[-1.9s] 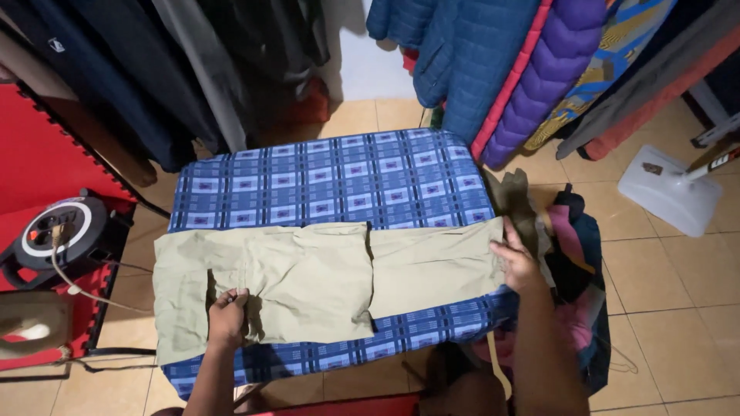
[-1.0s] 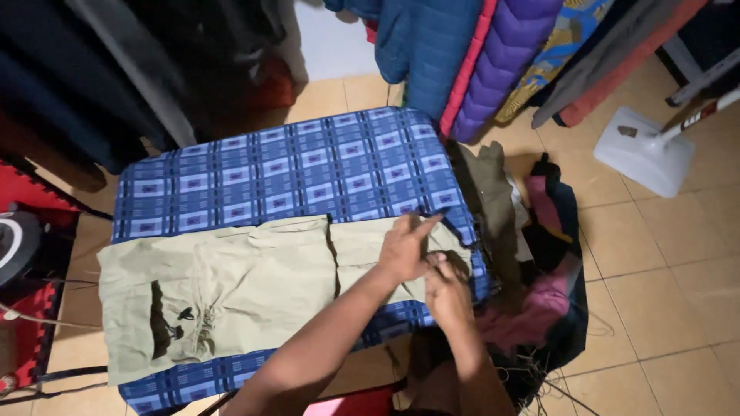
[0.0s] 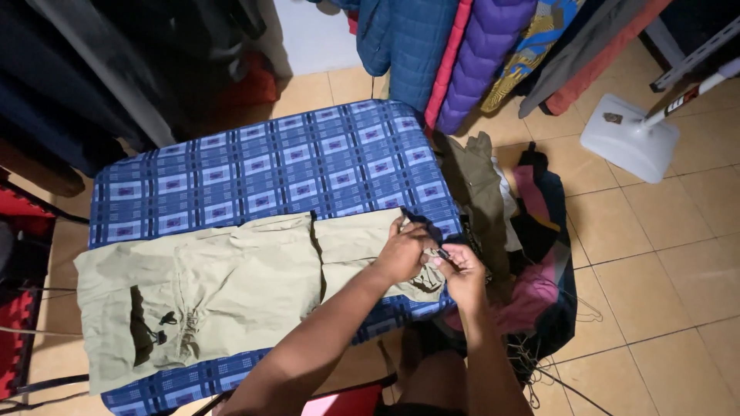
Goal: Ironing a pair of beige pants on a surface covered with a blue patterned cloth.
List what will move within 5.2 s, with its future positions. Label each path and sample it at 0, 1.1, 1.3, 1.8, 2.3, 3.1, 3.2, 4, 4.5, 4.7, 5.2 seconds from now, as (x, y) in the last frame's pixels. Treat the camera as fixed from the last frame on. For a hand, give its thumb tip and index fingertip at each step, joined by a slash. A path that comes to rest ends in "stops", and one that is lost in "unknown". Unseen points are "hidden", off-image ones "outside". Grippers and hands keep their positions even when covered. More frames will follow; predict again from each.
beige pants: (266, 287) (257, 294) (247, 294) (199, 327) (158, 348) (109, 391) (104, 392) (116, 383) (128, 371) (121, 371) (115, 376)
left hand: (428, 259)/(436, 250) (401, 278)/(399, 274) (390, 287)/(389, 284) (328, 334)/(326, 327) (287, 348)/(293, 343) (232, 370)/(238, 351) (234, 400)/(224, 358) (232, 387)/(238, 376) (239, 394)/(235, 398) (241, 393)/(232, 401) (236, 398)/(232, 400)
right hand: (434, 260)/(442, 246) (413, 269)/(416, 263) (399, 285)/(402, 274) (354, 324)/(348, 316) (302, 353)/(296, 354) (248, 380)/(243, 377) (256, 376)/(252, 380) (276, 364)/(270, 359) (288, 354)/(283, 348) (280, 361)/(274, 361) (289, 353)/(284, 355)

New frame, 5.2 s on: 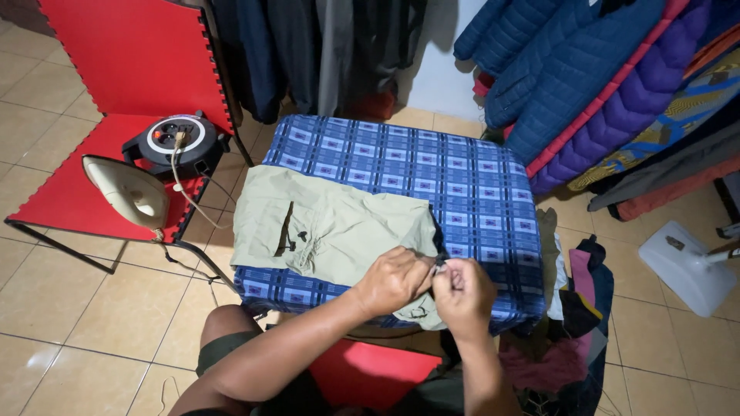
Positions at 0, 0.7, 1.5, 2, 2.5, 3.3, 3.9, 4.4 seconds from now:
left hand: (438, 268)/(429, 271) (428, 259)/(430, 256) (426, 261)/(427, 249) (425, 254)/(429, 256) (422, 249)/(428, 248) (429, 255)/(431, 248) (443, 274)/(447, 265) (435, 263)/(435, 254)
right hand: (450, 268)/(447, 268) (438, 264)/(440, 257) (438, 270)/(442, 267) (438, 267)/(439, 265) (435, 265)/(437, 262) (445, 259)/(438, 261) (455, 257)/(444, 255) (444, 265)/(445, 260)

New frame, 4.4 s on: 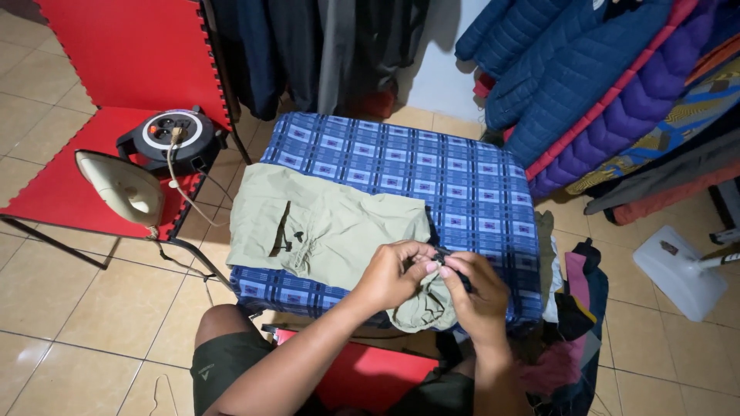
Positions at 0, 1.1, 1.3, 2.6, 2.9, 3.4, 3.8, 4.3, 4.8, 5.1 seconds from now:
left hand: (435, 264)/(435, 255) (443, 263)/(447, 246) (441, 256)/(445, 245) (441, 264)/(452, 253) (438, 267)/(448, 257) (438, 269)/(441, 263) (433, 269)/(445, 263) (431, 261)/(442, 263) (440, 268)/(441, 262) (418, 238)/(431, 246)
right hand: (444, 266)/(445, 262) (454, 263)/(452, 262) (449, 265)/(448, 263) (450, 269)/(453, 274) (448, 272)/(449, 277) (446, 272)/(448, 275) (443, 276)/(449, 277) (438, 271)/(452, 266) (441, 270)/(457, 266) (449, 270)/(464, 261)

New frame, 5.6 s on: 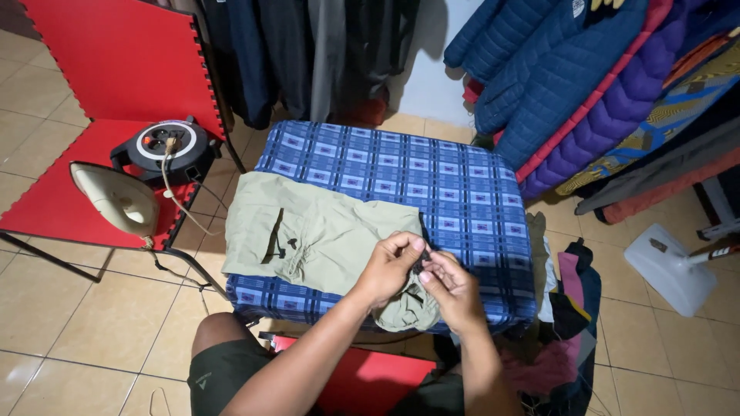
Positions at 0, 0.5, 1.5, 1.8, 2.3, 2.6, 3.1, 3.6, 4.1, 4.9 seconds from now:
left hand: (424, 238)/(427, 248) (415, 257)/(416, 247) (426, 258)/(423, 259) (420, 257)/(424, 259) (429, 264)/(422, 263) (420, 265)/(417, 262) (423, 263)/(425, 266) (418, 258)/(422, 259) (415, 247)/(417, 247) (381, 251)/(392, 249)
right hand: (421, 278)/(428, 254) (422, 270)/(428, 268) (433, 262)/(431, 262) (437, 266)/(434, 266) (437, 268)/(436, 265) (434, 270)/(435, 267) (435, 268)/(434, 269) (433, 267)/(431, 272) (422, 271)/(433, 251) (448, 275)/(449, 271)

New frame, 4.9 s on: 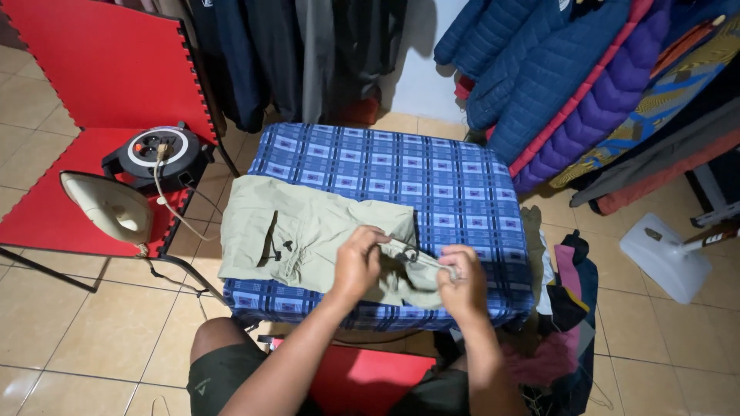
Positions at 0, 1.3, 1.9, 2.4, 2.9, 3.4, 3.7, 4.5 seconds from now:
beige pants: (338, 246) (359, 249) (365, 244) (372, 246) (378, 246) (375, 233) stops
left hand: (375, 247)/(386, 244) (375, 243)/(366, 209) (298, 277)/(291, 249) (288, 255)/(287, 253) (282, 197)/(284, 187) (352, 220)/(351, 216) (427, 241)/(427, 222) (427, 275)/(435, 262)
right hand: (443, 268)/(443, 264) (515, 268)/(522, 244) (520, 294)/(516, 294) (516, 248)/(519, 257) (515, 234)/(521, 239) (513, 215)/(529, 212) (467, 222)/(464, 213) (507, 270)/(527, 266)

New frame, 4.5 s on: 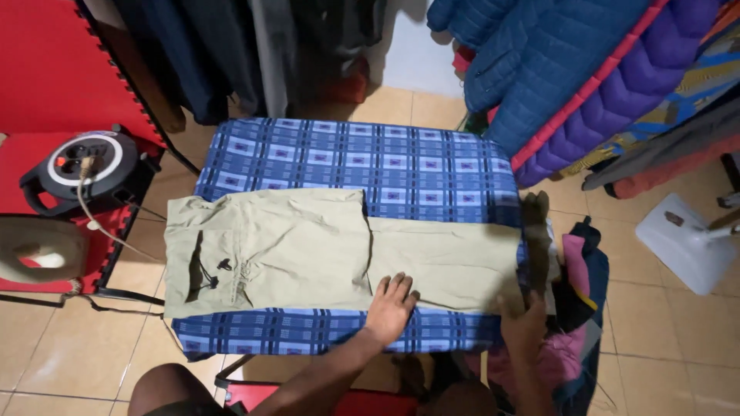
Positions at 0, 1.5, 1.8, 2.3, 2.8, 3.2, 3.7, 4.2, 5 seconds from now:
beige pants: (342, 257) (346, 261) (351, 263) (341, 267) (344, 255) (345, 259) (347, 270) (357, 284) (352, 298)
left hand: (405, 309)/(415, 294) (416, 299)/(417, 273) (248, 281)/(213, 274) (286, 283)/(279, 281) (288, 321)/(282, 274) (228, 297)/(235, 277) (227, 309)/(238, 284) (187, 315)/(212, 289) (209, 280)/(215, 272)
right hand: (500, 300)/(524, 293) (470, 261)/(488, 240) (407, 277)/(414, 259) (288, 319)/(287, 257) (484, 279)/(496, 265) (488, 297)/(500, 280) (519, 314)/(523, 313) (524, 311)/(544, 297) (519, 290)/(514, 284)

